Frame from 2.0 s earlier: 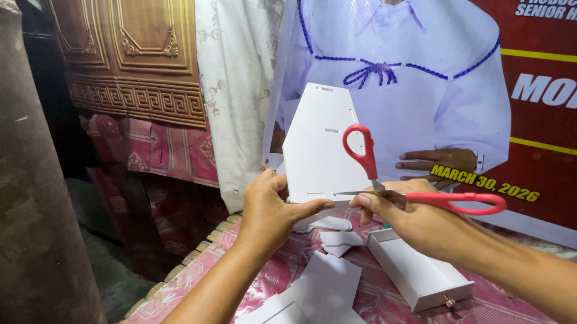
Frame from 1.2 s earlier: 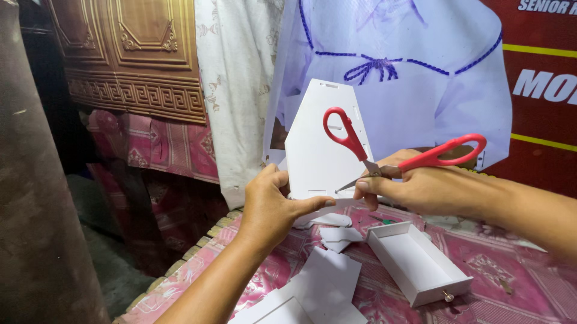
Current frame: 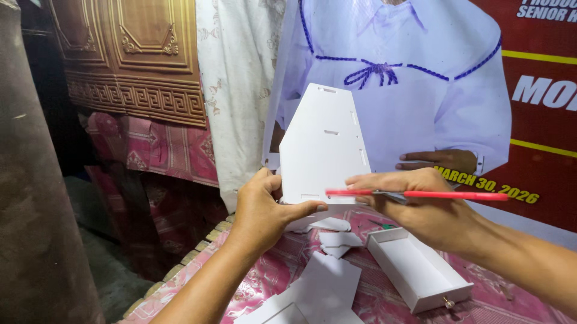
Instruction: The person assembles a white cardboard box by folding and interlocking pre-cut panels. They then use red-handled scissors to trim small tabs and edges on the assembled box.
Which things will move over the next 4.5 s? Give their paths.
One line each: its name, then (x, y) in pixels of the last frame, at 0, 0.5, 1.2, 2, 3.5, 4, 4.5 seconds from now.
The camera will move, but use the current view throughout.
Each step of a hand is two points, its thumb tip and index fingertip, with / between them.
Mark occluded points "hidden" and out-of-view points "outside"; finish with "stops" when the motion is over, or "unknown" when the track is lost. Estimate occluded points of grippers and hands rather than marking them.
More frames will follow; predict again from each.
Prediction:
red-handled scissors: (389, 193) (372, 192) (355, 175) (356, 170) (362, 186) (358, 176) (365, 180)
white slotted panel box: (323, 151) (315, 150) (313, 149) (309, 148) (314, 149) (309, 149) (308, 150)
left hand: (323, 205)/(306, 187) (313, 205)/(294, 188) (312, 201)/(287, 189) (291, 199)/(293, 188) (290, 202)/(290, 192) (296, 205)/(292, 194) (293, 207)/(288, 195)
right hand: (363, 201)/(345, 185) (350, 202)/(338, 191) (339, 189)/(335, 186) (332, 181)/(341, 198) (355, 201)/(325, 194) (334, 181)/(335, 206) (341, 185)/(334, 199)

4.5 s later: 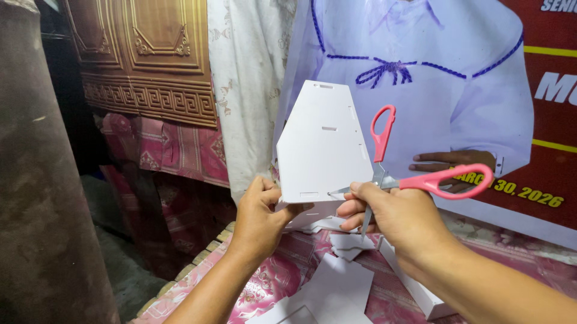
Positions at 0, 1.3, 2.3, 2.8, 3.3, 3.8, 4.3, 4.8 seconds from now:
red-handled scissors: (382, 181) (420, 182) (433, 152) (426, 149) (429, 153) (425, 152) (425, 148) (421, 147)
white slotted panel box: (323, 149) (329, 178) (332, 173) (324, 169) (331, 178) (329, 177) (329, 173) (323, 169)
left hand: (307, 207)/(302, 195) (263, 145)/(265, 155) (234, 152)/(238, 140) (230, 118)/(229, 126) (319, 165)/(319, 148) (312, 158)/(313, 146) (318, 160)/(307, 146) (345, 178)/(334, 165)
right hand: (357, 185)/(350, 200) (405, 179)/(385, 181) (413, 144)/(404, 160) (408, 140)/(396, 165) (410, 142)/(400, 158) (406, 144)/(394, 154) (408, 142)/(397, 151) (403, 139)/(387, 149)

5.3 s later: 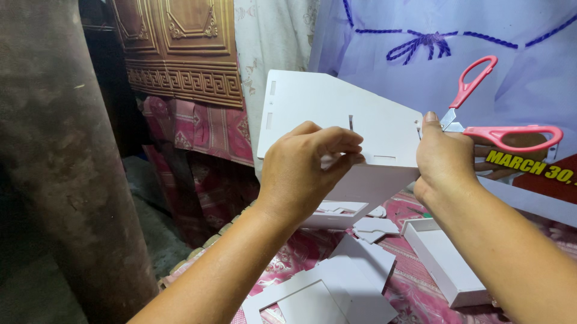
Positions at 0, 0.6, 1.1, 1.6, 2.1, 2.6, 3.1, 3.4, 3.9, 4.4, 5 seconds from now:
red-handled scissors: (450, 122) (450, 122) (451, 124) (452, 125) (478, 94) (378, 128) (397, 105) (436, 102) (432, 111) (412, 113) (409, 113)
left hand: (359, 157)/(358, 141) (354, 156)/(354, 150) (353, 162)/(352, 154) (357, 170)/(333, 121) (351, 171)/(333, 121) (350, 171)/(334, 119) (353, 173)/(335, 120) (351, 171)/(334, 120) (352, 171)/(334, 120) (353, 174)/(335, 122) (351, 177)/(334, 124)
right hand: (431, 115)/(414, 129) (431, 115)/(417, 125) (431, 115)/(415, 125) (433, 118)/(415, 128) (448, 115)/(431, 112) (365, 154)/(369, 152) (392, 123)/(392, 134) (434, 93)/(402, 123) (411, 124)/(402, 130) (399, 129)/(388, 131) (381, 126)/(387, 146)

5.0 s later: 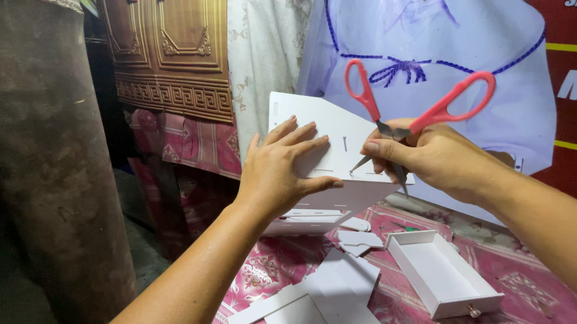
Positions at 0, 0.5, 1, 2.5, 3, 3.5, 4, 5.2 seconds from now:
red-handled scissors: (391, 132) (389, 132) (386, 123) (418, 106) (399, 98) (398, 95) (403, 103) (411, 106)
small metal screw: (352, 173) (352, 173) (352, 173) (352, 173) (352, 173) (343, 131) (346, 136) (357, 154)
left hand: (340, 190)/(324, 141) (341, 188)/(325, 140) (343, 184)/(325, 137) (328, 169)/(312, 130) (329, 148)/(312, 120) (334, 140)/(341, 132) (343, 140)/(337, 135) (355, 162)/(346, 148)
right hand: (367, 144)/(372, 162) (381, 148)/(368, 151) (368, 140)/(367, 143) (388, 118)/(381, 123) (369, 111)/(372, 113) (369, 109)/(373, 110) (370, 118)/(375, 118) (386, 137)/(384, 132)

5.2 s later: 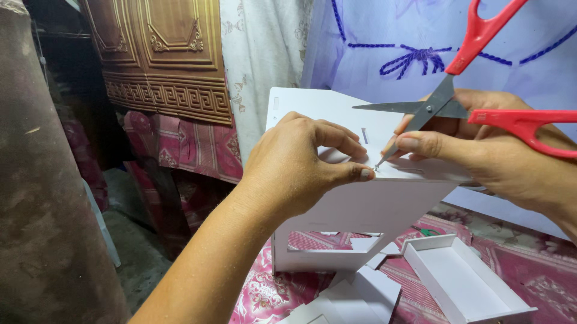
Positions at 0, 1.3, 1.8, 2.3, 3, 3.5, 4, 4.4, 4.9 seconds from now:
red-handled scissors: (439, 104) (421, 92) (414, 92) (385, 79) (385, 75) (392, 80) (416, 82) (420, 86) (418, 82)
small metal screw: (376, 168) hidden hidden hidden hidden (366, 149) stops
left hand: (374, 177)/(361, 158) (384, 154)/(368, 147) (378, 142)/(371, 142) (375, 139)/(367, 139) (375, 145)/(358, 139) (358, 171)/(347, 145) (353, 169)/(330, 127) (358, 167)/(333, 128) (358, 169)/(332, 130)
right hand: (409, 143)/(403, 135) (380, 126)/(387, 141) (385, 134)/(372, 127) (372, 126)/(372, 125) (380, 100)/(385, 110) (374, 100)/(378, 110) (371, 115)/(365, 112) (381, 120)/(382, 125) (377, 114)/(378, 123)

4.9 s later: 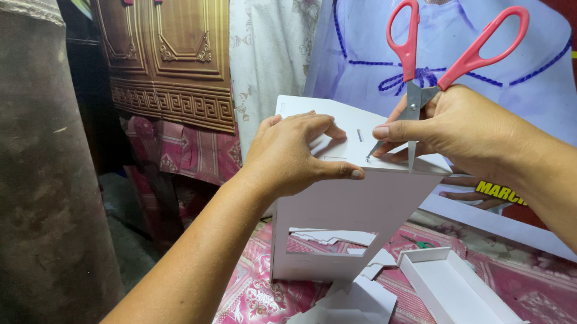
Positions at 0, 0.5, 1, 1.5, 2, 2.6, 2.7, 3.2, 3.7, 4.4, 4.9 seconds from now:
red-handled scissors: (417, 101) (410, 99) (422, 105) (405, 98) (412, 95) (410, 96) (411, 96) (405, 100) (420, 105) (417, 100) (408, 95)
right hand: (378, 129)/(379, 137) (381, 144)/(380, 145) (384, 137)/(394, 142) (375, 136)/(379, 137) (385, 135)/(387, 140) (385, 132)/(384, 138) (386, 132)/(385, 140) (376, 144)/(380, 145) (379, 134)/(394, 146) (387, 138)/(391, 143) (382, 143)/(382, 144)

